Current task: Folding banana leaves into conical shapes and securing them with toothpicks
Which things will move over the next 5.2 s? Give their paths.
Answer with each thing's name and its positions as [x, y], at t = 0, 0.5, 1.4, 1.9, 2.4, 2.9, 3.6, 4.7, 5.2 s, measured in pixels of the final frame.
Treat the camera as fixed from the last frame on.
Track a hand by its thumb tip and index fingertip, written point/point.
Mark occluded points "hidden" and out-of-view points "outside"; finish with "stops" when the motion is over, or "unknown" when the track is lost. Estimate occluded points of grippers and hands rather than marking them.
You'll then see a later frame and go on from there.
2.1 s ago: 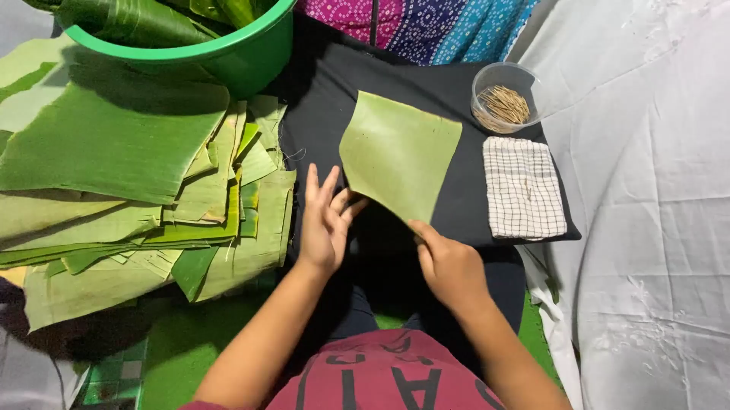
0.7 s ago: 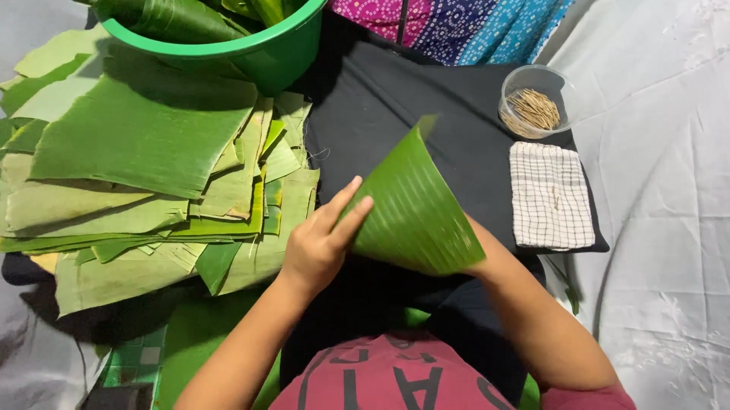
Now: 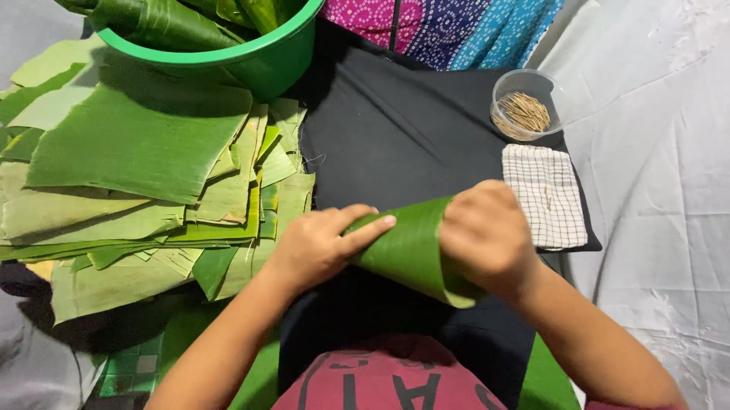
banana leaf sheet (cone): [413, 245] [429, 211] [433, 234] [435, 250] [434, 217] [424, 202] [428, 195] [415, 191] [410, 209]
left hand: [360, 232]/[391, 218] [380, 209]/[405, 216] [406, 244]/[403, 214] [390, 337]/[421, 225] [403, 255]/[411, 201] [396, 238]/[397, 202] [409, 242]/[395, 197] [434, 223]/[424, 158] [428, 243]/[442, 186]
right hand: [439, 224]/[431, 235] [477, 212]/[470, 181] [429, 311]/[452, 283] [485, 328]/[465, 278] [449, 251]/[450, 236] [430, 225]/[459, 211] [420, 230]/[450, 213] [429, 243]/[423, 233] [428, 259]/[437, 212]

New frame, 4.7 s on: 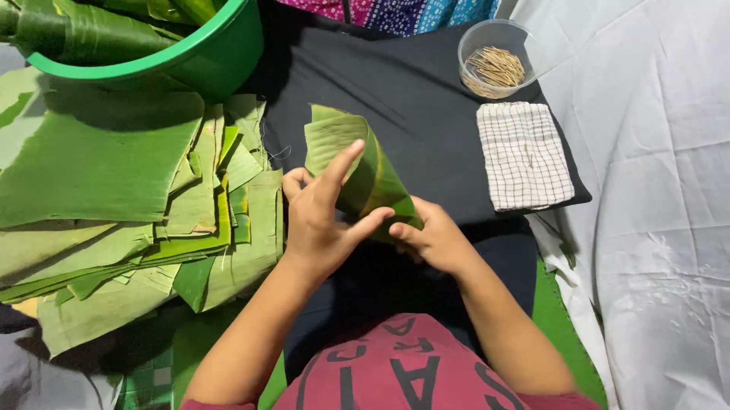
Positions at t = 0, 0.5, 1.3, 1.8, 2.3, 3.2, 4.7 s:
banana leaf sheet (cone): [365, 177] [365, 195] [368, 200] [388, 188] [443, 115] [439, 106] [357, 229]
left hand: [388, 207]/[359, 142] [387, 229]/[389, 168] [378, 239]/[401, 236] [416, 232]/[429, 219] [444, 139]/[455, 126] [445, 124]/[448, 112] [391, 252]/[394, 251]
right hand: [391, 228]/[388, 217] [394, 244]/[397, 194] [398, 244]/[408, 216] [423, 237]/[428, 212] [504, 78]/[500, 69] [490, 57]/[496, 61] [414, 228]/[411, 238]

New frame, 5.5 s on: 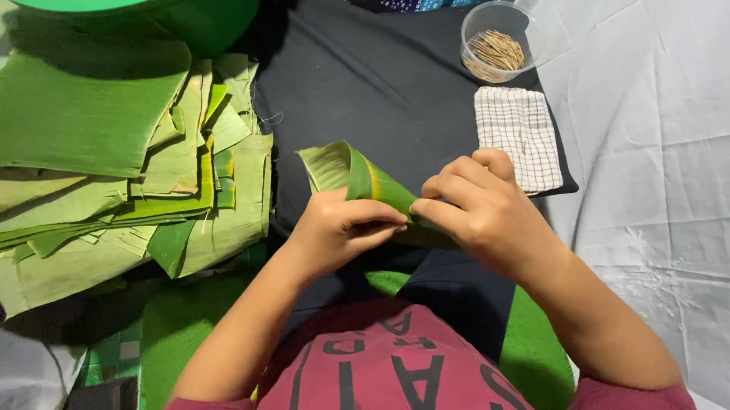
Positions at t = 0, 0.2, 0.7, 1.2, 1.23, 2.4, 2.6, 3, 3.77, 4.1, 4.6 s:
banana leaf sheet (cone): [374, 188] [387, 205] [403, 232] [407, 242] [407, 244] [405, 255] [400, 245] [392, 237] [398, 249] [395, 241] [397, 242]
wooden toothpick: hidden hidden [410, 239] [412, 239] [412, 241] [410, 256] [409, 256] [408, 256] [407, 255] [408, 252] [409, 248]
left hand: [391, 231]/[398, 220] [391, 237]/[399, 230] [398, 246]/[405, 240] [391, 246]/[399, 240] [390, 248]/[399, 241] [388, 262]/[395, 257] [389, 261]/[396, 255] [388, 264]/[395, 257] [386, 263]/[398, 259] [382, 258]/[393, 255] [391, 265]/[398, 257]
right hand: [426, 212]/[417, 205] [424, 223]/[420, 221] [413, 223]/[406, 232] [415, 228]/[412, 233] [416, 230]/[415, 235] [417, 245]/[435, 260] [410, 244]/[408, 246] [411, 241]/[408, 246] [413, 251]/[412, 252] [407, 233]/[413, 241] [415, 234]/[413, 243]

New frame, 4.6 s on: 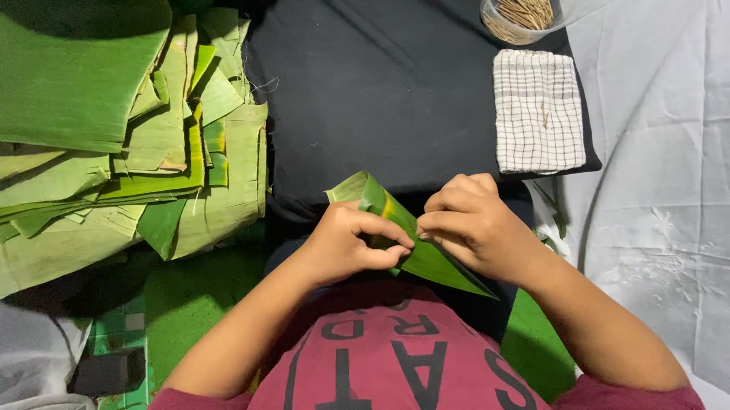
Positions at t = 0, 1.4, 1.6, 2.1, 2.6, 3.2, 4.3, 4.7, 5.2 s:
banana leaf sheet (cone): [405, 230] [405, 221] [406, 222] [393, 205] [389, 139] [409, 223] [441, 142] [405, 126] outside
left hand: [398, 254]/[405, 245] [398, 254]/[407, 241] [400, 254]/[407, 239] [395, 235]/[405, 222] [405, 216]/[328, 146] [399, 224]/[377, 175] [398, 220]/[424, 206] [351, 212]/[336, 157] [212, 80]/[152, 13]
right hand: [424, 222]/[422, 231] [428, 227]/[427, 225] [426, 224]/[420, 227] [420, 238]/[414, 229] [423, 197]/[410, 169] [396, 214]/[400, 171] [408, 203]/[404, 177] [385, 202]/[479, 121] [240, 49]/outside

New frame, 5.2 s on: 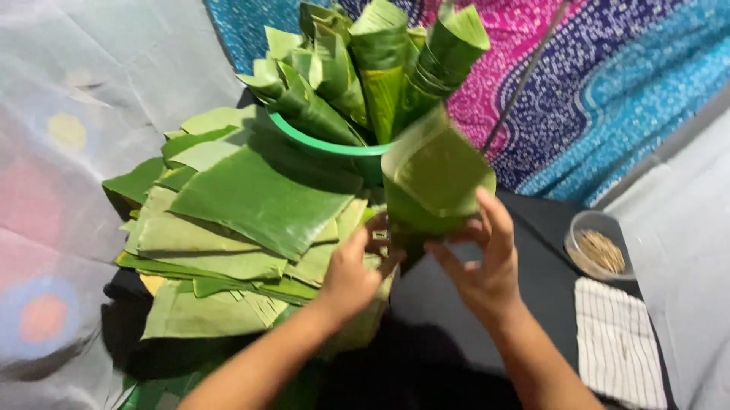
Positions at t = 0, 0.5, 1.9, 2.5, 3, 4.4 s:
banana leaf sheet (cone): [433, 182] [380, 35] [386, 84] [414, 91] [403, 99] [359, 130]
left hand: [400, 256]/[384, 213] [377, 111]/[351, 43] [375, 115]/[381, 107] [395, 118]/[398, 102] [357, 130]/[367, 75] [241, 246]/[243, 220]
right hand: [426, 246]/[485, 190] [399, 93]/[407, 44] [401, 121]/[410, 128] [417, 125]/[440, 82] [412, 132]/[408, 101] [296, 234]/[294, 218]

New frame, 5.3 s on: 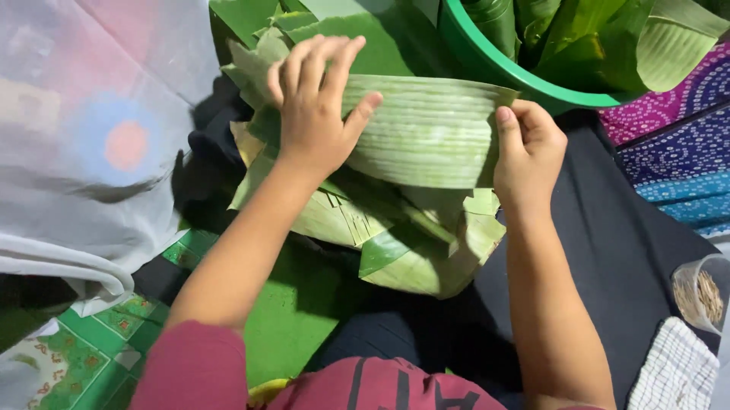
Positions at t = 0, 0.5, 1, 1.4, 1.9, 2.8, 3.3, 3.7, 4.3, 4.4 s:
pale ribbed banana leaf strip: [416, 131] [422, 114] [406, 105] [387, 65] hidden hidden hidden hidden hidden hidden
bunch of flat banana leaves: [365, 55] [365, 55] [365, 55] [391, 105] [407, 68] [413, 80] [416, 71] [426, 64] [407, 78] [409, 81]
left hand: [382, 92]/[358, 39] [369, 84]/[395, 54] [361, 181]/[422, 114] [375, 156]/[445, 100] [427, 61]/[454, 47] [411, 82]/[430, 61] [425, 73]/[437, 59] [425, 55]/[451, 44] [435, 79]/[418, 70] [433, 87]/[425, 76]
right hand: [504, 114]/[499, 115] [509, 139]/[523, 120] [459, 209]/[450, 182] [468, 133]/[475, 119] [444, 185]/[444, 162] [452, 160]/[479, 119] [480, 163]/[496, 131] [444, 154]/[443, 129] [460, 135]/[505, 97] [462, 139]/[500, 111]

